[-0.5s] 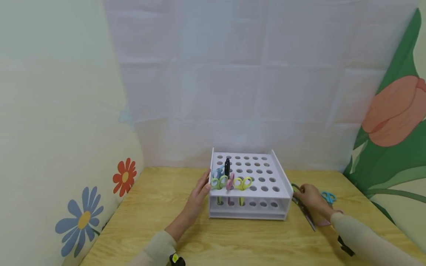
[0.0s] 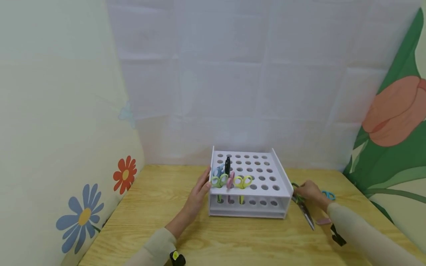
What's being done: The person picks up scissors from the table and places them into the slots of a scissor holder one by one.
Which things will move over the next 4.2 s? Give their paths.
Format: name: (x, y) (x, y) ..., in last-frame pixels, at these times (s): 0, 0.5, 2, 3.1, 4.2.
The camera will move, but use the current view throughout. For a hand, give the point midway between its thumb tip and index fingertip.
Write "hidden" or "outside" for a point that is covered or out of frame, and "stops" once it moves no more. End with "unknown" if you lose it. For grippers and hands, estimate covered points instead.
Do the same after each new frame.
large green and grey scissors: (302, 205) hidden (309, 195) (316, 179) (286, 154)

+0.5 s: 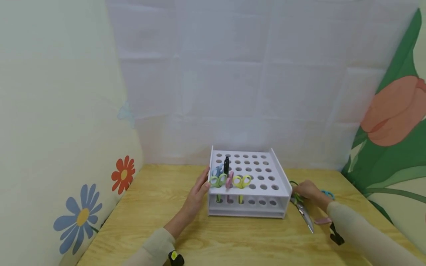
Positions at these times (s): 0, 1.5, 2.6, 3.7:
large green and grey scissors: hidden (308, 195) (315, 179) (285, 153)

